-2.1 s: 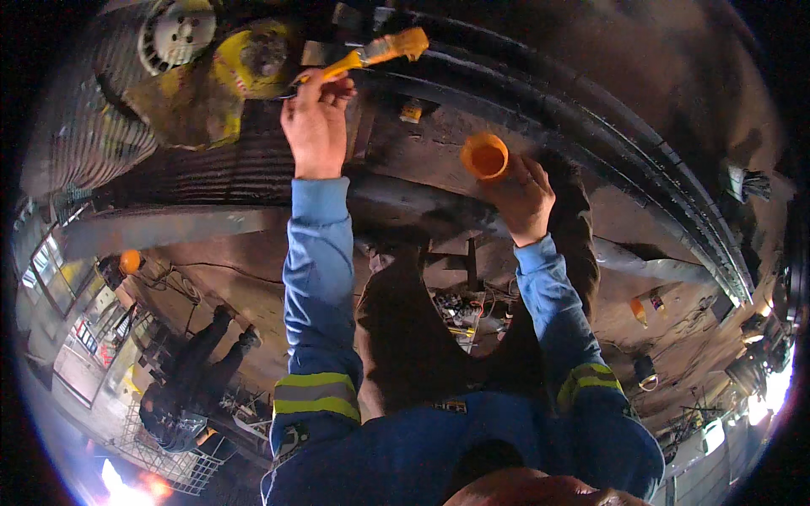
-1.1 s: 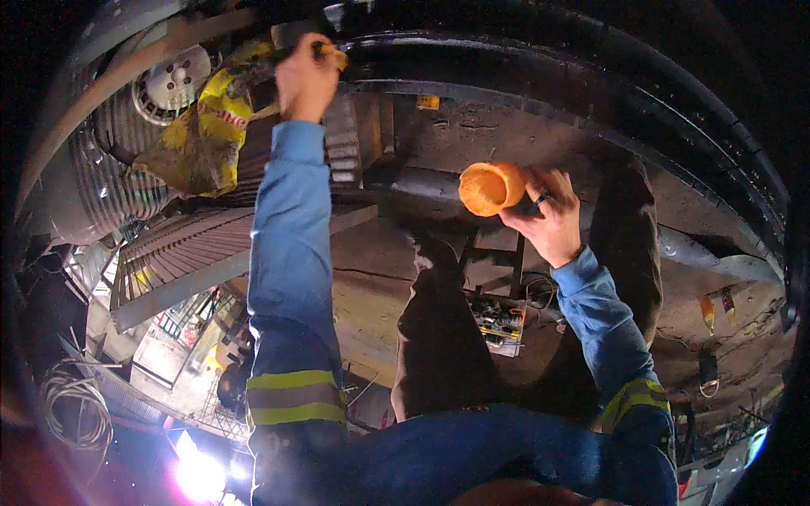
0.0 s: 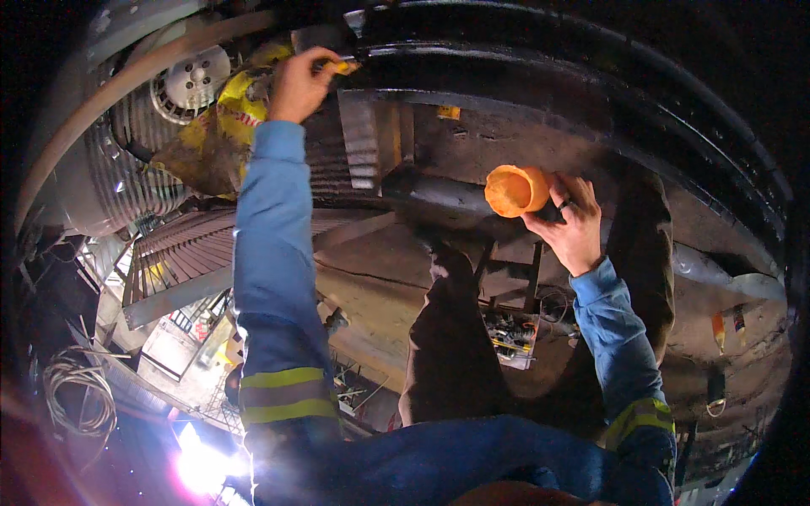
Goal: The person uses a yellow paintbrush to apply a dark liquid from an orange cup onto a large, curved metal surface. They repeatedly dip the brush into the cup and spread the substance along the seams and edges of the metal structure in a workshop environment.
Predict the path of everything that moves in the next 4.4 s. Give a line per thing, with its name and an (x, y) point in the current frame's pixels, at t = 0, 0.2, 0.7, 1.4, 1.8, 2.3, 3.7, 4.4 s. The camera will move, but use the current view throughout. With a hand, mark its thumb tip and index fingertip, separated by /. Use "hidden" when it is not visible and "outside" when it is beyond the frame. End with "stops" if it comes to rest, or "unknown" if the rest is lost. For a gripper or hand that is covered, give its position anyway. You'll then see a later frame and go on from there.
yellow paintbrush: (337, 67) (349, 66) (328, 81) (466, 68) (515, 75) (513, 64) (554, 77) (525, 90)
orange plastic cup: (516, 190) (513, 190) (516, 184) (522, 183) (525, 184) (532, 182) (531, 179) (554, 180)
left hand: (335, 67)/(335, 59) (352, 67)/(350, 60) (327, 84)/(323, 79) (455, 48)/(443, 45) (502, 59)/(492, 50) (520, 69)/(511, 60) (542, 78)/(532, 70) (517, 75)/(505, 72)
right hand: (527, 212)/(543, 177) (529, 210)/(543, 176) (529, 206)/(544, 171) (535, 207)/(552, 169) (538, 208)/(555, 168) (545, 207)/(567, 168) (542, 207)/(561, 166) (559, 208)/(584, 169)

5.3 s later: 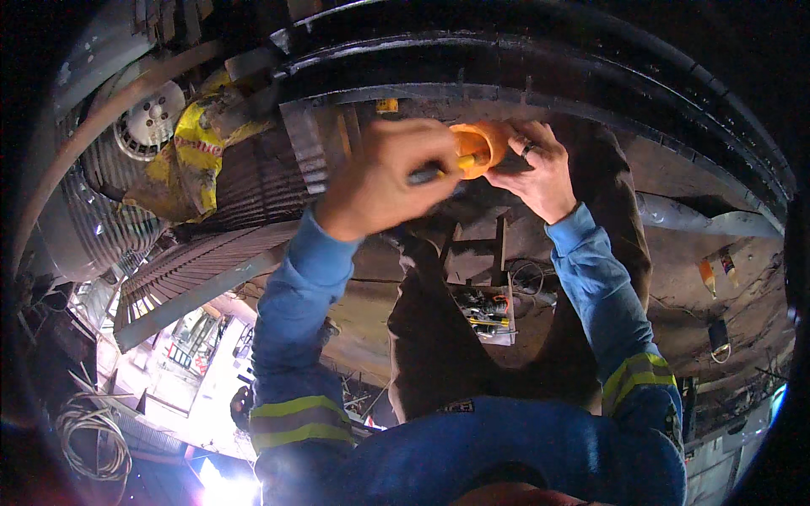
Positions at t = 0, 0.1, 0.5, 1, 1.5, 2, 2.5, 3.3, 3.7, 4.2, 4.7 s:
yellow paintbrush: (461, 163) (424, 144) (427, 143) (353, 86) (404, 74) (458, 66) (489, 64) (453, 57) (408, 71) hidden hidden
orange plastic cup: (478, 148) (475, 141) (473, 127) (468, 137) (469, 139) (471, 141) (464, 154) (463, 152) (455, 154) (453, 150) (440, 153)
left hand: (451, 174)/(448, 168) (432, 150)/(420, 142) (390, 144)/(386, 144) (313, 104)/(309, 105) (411, 62)/(400, 57) (454, 65)/(442, 58) (479, 93)/(474, 86) (461, 59)/(453, 52) (406, 61)/(393, 66) (388, 65)/(375, 60) (342, 63)/(330, 68)
right hand: (491, 167)/(499, 129) (492, 165)/(499, 126) (487, 150)/(499, 114) (484, 159)/(495, 125) (486, 163)/(495, 123) (490, 167)/(497, 124) (482, 176)/(488, 137) (483, 176)/(485, 135) (476, 175)/(480, 136) (478, 170)/(481, 137) (458, 177)/(462, 142)

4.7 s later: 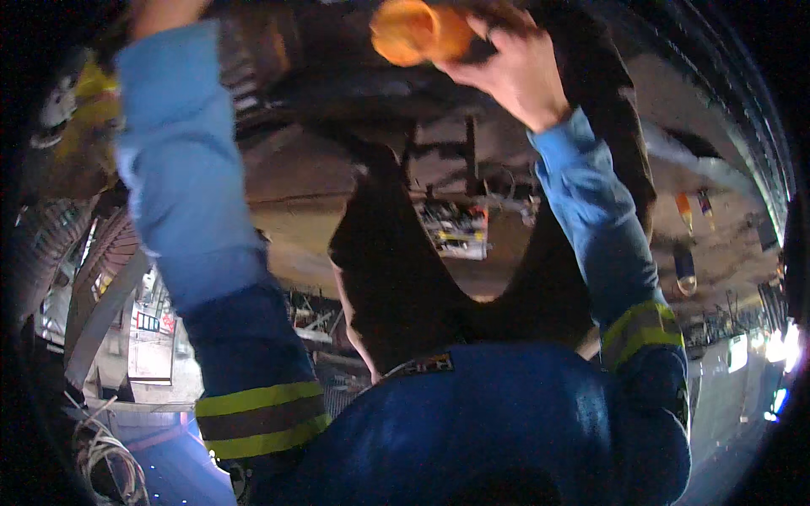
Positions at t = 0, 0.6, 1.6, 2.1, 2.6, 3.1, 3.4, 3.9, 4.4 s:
yellow paintbrush: hidden (181, 6) outside outside outside (312, 90) (279, 97) (263, 109) (230, 28)
orange plastic cup: (419, 33) (390, 36) (407, 39) (412, 41) (438, 19) (391, 47) (368, 41) (374, 35) (388, 46)
left hand: outside outside/(170, 6) outside outside (240, 19)/(215, 28) (316, 96)/(295, 97) (274, 103)/(256, 112) (240, 148)/(237, 152) (257, 33)/(244, 44)
right hand: (444, 65)/(453, 19) (423, 57)/(420, 2) (435, 65)/(440, 14) (441, 67)/(444, 15) (463, 54)/outside (427, 68)/(410, 11) (407, 61)/(387, 11) (399, 56)/(384, 12) (416, 70)/(403, 21)

